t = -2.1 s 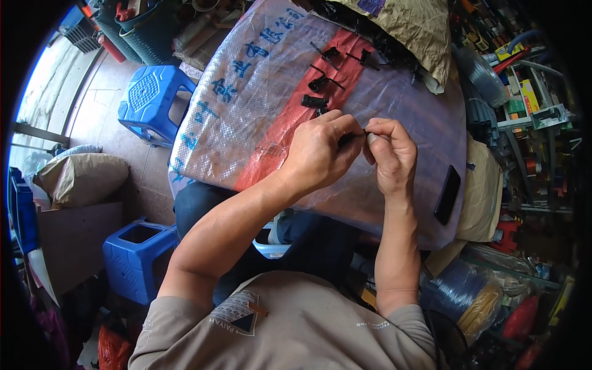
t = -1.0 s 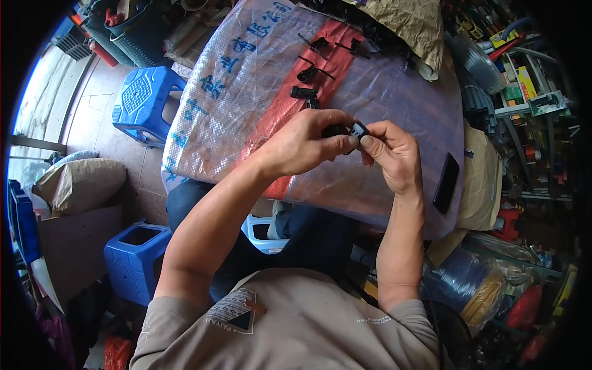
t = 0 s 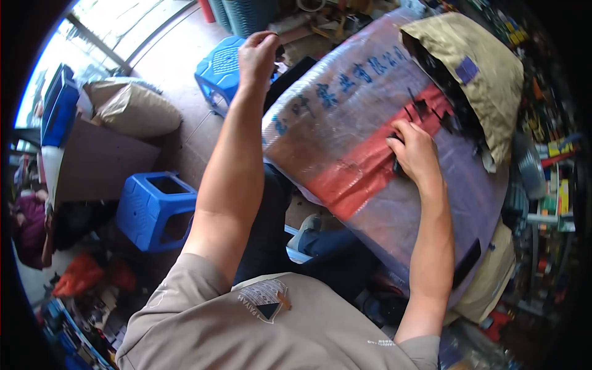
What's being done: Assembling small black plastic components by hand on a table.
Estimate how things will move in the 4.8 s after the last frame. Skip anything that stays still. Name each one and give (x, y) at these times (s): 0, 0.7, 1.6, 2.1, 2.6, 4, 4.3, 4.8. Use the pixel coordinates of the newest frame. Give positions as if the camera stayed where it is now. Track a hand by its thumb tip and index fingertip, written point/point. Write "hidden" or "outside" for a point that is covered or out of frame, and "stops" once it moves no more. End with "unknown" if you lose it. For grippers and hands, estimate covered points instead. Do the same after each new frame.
small black plastic component: (394, 138) (441, 170) (438, 183) (434, 185) (423, 197) hidden hidden hidden
small black plastic component: (398, 167) (398, 167) (398, 167) (398, 167) (398, 167) (426, 174) (425, 176) (430, 180)
left hand: (287, 38)/(288, 36) (435, 174)/(434, 161) (434, 191)/(428, 184) (429, 171)/(431, 184) (421, 206)/(423, 195) (425, 180)/(424, 177) (420, 177)/(422, 176) (425, 185)/(425, 180)
right hand: (395, 139)/(399, 127) (455, 177)/(452, 164) (444, 191)/(442, 178) (437, 194)/(432, 186) (427, 205)/(422, 203) (433, 178)/(432, 170) (430, 181)/(430, 172) (429, 188)/(426, 184)

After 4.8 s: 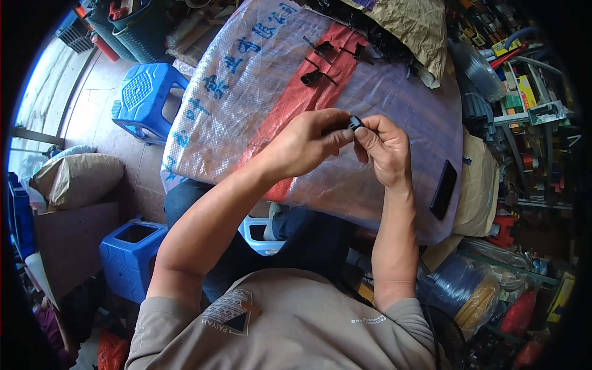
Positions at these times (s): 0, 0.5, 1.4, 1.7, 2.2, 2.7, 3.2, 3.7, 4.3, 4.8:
small black plastic component: (354, 123) (323, 116) hidden hidden hidden hidden hidden hidden hidden hidden
small black plastic component: (311, 78) (311, 78) (355, 107) (363, 113) (350, 113) (356, 119) (345, 117) (280, 90) hidden hidden
small black plastic component: (324, 46) (324, 46) (324, 46) (324, 46) (324, 46) (324, 46) (324, 46) (324, 50) (351, 97) (338, 101)
left hand: (351, 131)/(352, 124) (333, 127)/(326, 113) (356, 123)/(348, 92) (354, 119)/(355, 99) (356, 118)/(353, 115) (354, 112)/(354, 122) (350, 125)/(348, 112) (285, 54)/(297, 62) (351, 101)/(342, 95) (341, 102)/(339, 101)
right hand: (359, 131)/(355, 128) (333, 121)/(327, 121) (372, 95)/(371, 106) (379, 99)/(370, 110) (365, 117)/(361, 111) (367, 125)/(362, 123) (359, 125)/(353, 124) (333, 51)/(325, 34) (358, 91)/(349, 90) (350, 95)/(346, 95)

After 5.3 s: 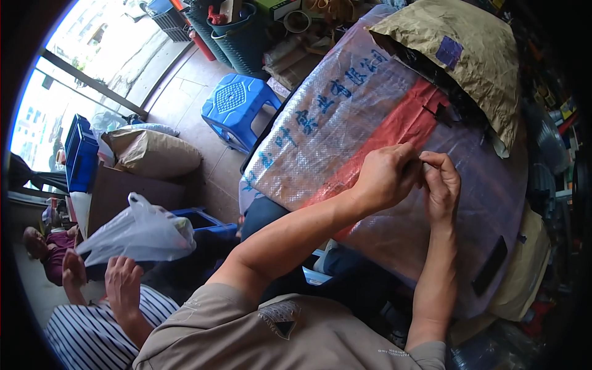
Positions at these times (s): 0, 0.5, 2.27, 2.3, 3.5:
small black plastic component: (416, 162) (428, 164) hidden hidden hidden
small black plastic component: (440, 111) (440, 111) (426, 145) (430, 147) (422, 153)
left hand: (416, 161)/(413, 162) (422, 177)/(423, 163) (413, 153)/(406, 142) (414, 153)/(407, 143) (414, 159)/(412, 156)
right hand: (427, 165)/(424, 159) (435, 170)/(431, 172) (436, 146)/(429, 137) (434, 145)/(427, 137) (431, 154)/(422, 146)

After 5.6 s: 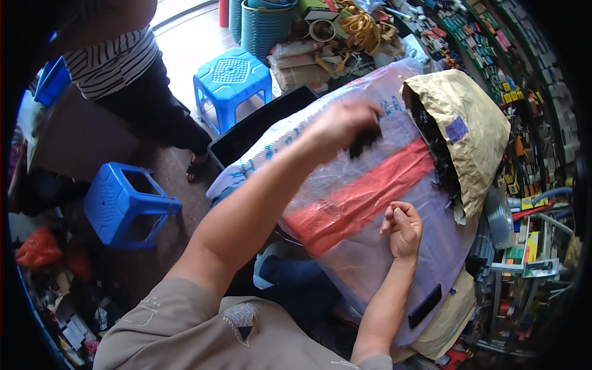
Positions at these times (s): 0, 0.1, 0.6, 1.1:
small black plastic component: (366, 136) (300, 62) hidden hidden
left hand: (372, 120)/(379, 119) (299, 44)/(304, 41) (304, 76)/(302, 78) (397, 71)/(385, 78)
right hand: (396, 209)/(392, 202) (393, 208)/(389, 203) (400, 206)/(396, 204) (484, 205)/(480, 208)

